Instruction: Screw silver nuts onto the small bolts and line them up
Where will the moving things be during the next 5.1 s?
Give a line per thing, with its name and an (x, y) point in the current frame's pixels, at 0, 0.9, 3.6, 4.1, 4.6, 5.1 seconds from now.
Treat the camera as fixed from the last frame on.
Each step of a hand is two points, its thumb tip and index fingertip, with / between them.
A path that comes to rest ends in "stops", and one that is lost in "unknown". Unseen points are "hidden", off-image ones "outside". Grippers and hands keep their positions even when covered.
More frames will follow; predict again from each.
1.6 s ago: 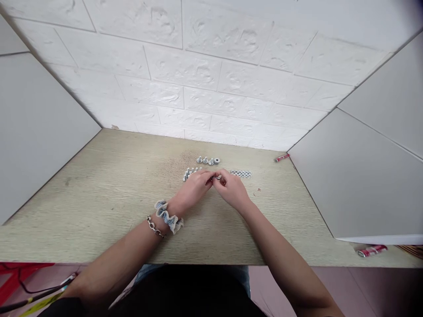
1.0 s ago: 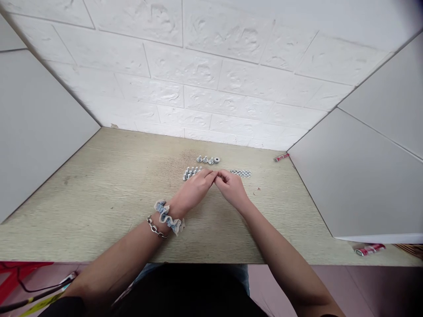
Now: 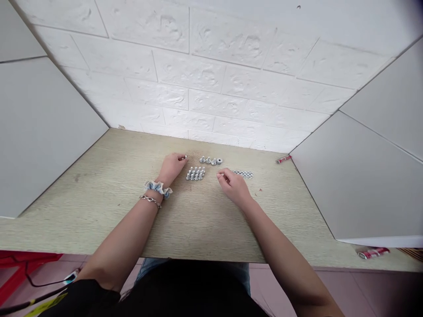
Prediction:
silver bolt with washer and nut: (186, 158) (194, 158) stops
left hand: (188, 159)/(187, 161) (189, 158)/(194, 154) (176, 155)/(185, 150) (179, 158)/(189, 153) (194, 160)/(198, 157) (204, 167)/(205, 153)

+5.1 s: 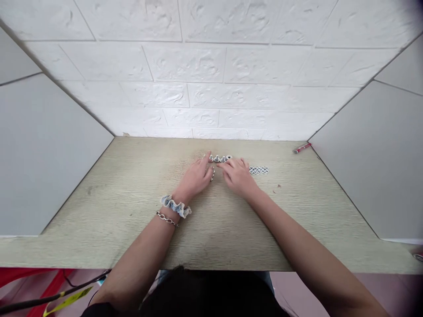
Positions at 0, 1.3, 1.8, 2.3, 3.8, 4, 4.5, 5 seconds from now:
small silver bolt: hidden (217, 169) (205, 164) (205, 165) hidden hidden (224, 174) (221, 169)
flat silver washer: (229, 158) hidden (230, 156) hidden hidden hidden hidden (222, 169)
left hand: (213, 167)/(213, 152) (221, 171)/(223, 166) (213, 162)/(212, 157) (214, 162)/(214, 160) (229, 170)/(234, 176) (229, 170)/(233, 169) (225, 168)/(230, 174) (228, 172)/(229, 169)
right hand: (226, 171)/(218, 166) (221, 167)/(220, 165) (227, 161)/(228, 156) unknown

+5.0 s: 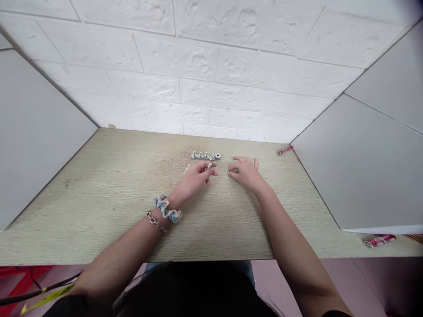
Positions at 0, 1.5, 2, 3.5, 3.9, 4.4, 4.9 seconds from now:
small silver nut: (230, 171) (216, 170) hidden (216, 172) stops
left hand: (216, 169)/(217, 167) (214, 174)/(219, 176) (214, 174)/(218, 180) (214, 175)/(217, 171) (213, 175)/(217, 170) (214, 175)/(217, 170) (214, 175)/(218, 173)
right hand: (229, 173)/(229, 174) (216, 172)/(214, 173) (215, 173)/(216, 176) (220, 169)/(226, 182) (221, 168)/(228, 184) (223, 166)/(229, 183) (219, 169)/(225, 184)

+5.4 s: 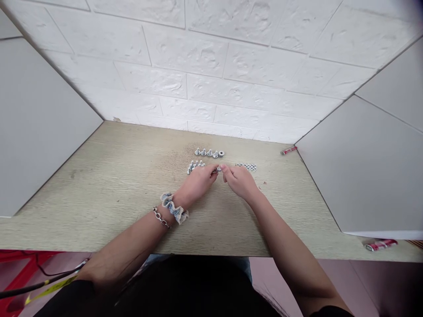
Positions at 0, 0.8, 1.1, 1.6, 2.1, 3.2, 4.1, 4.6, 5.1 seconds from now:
right hand: (221, 168)/(225, 181) (219, 173)/(218, 171) (224, 165)/(224, 180) (220, 173)/(218, 171) stops

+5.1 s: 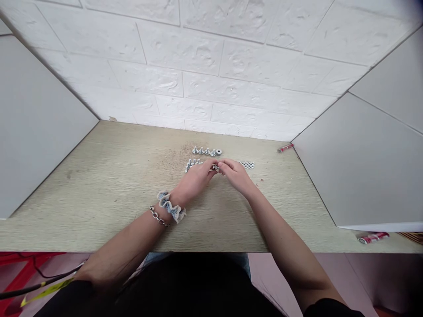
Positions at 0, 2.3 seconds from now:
small silver bolt: (215, 167) (184, 148)
flat silver washer: (214, 167) (183, 150)
small silver nut: (216, 167) (183, 149)

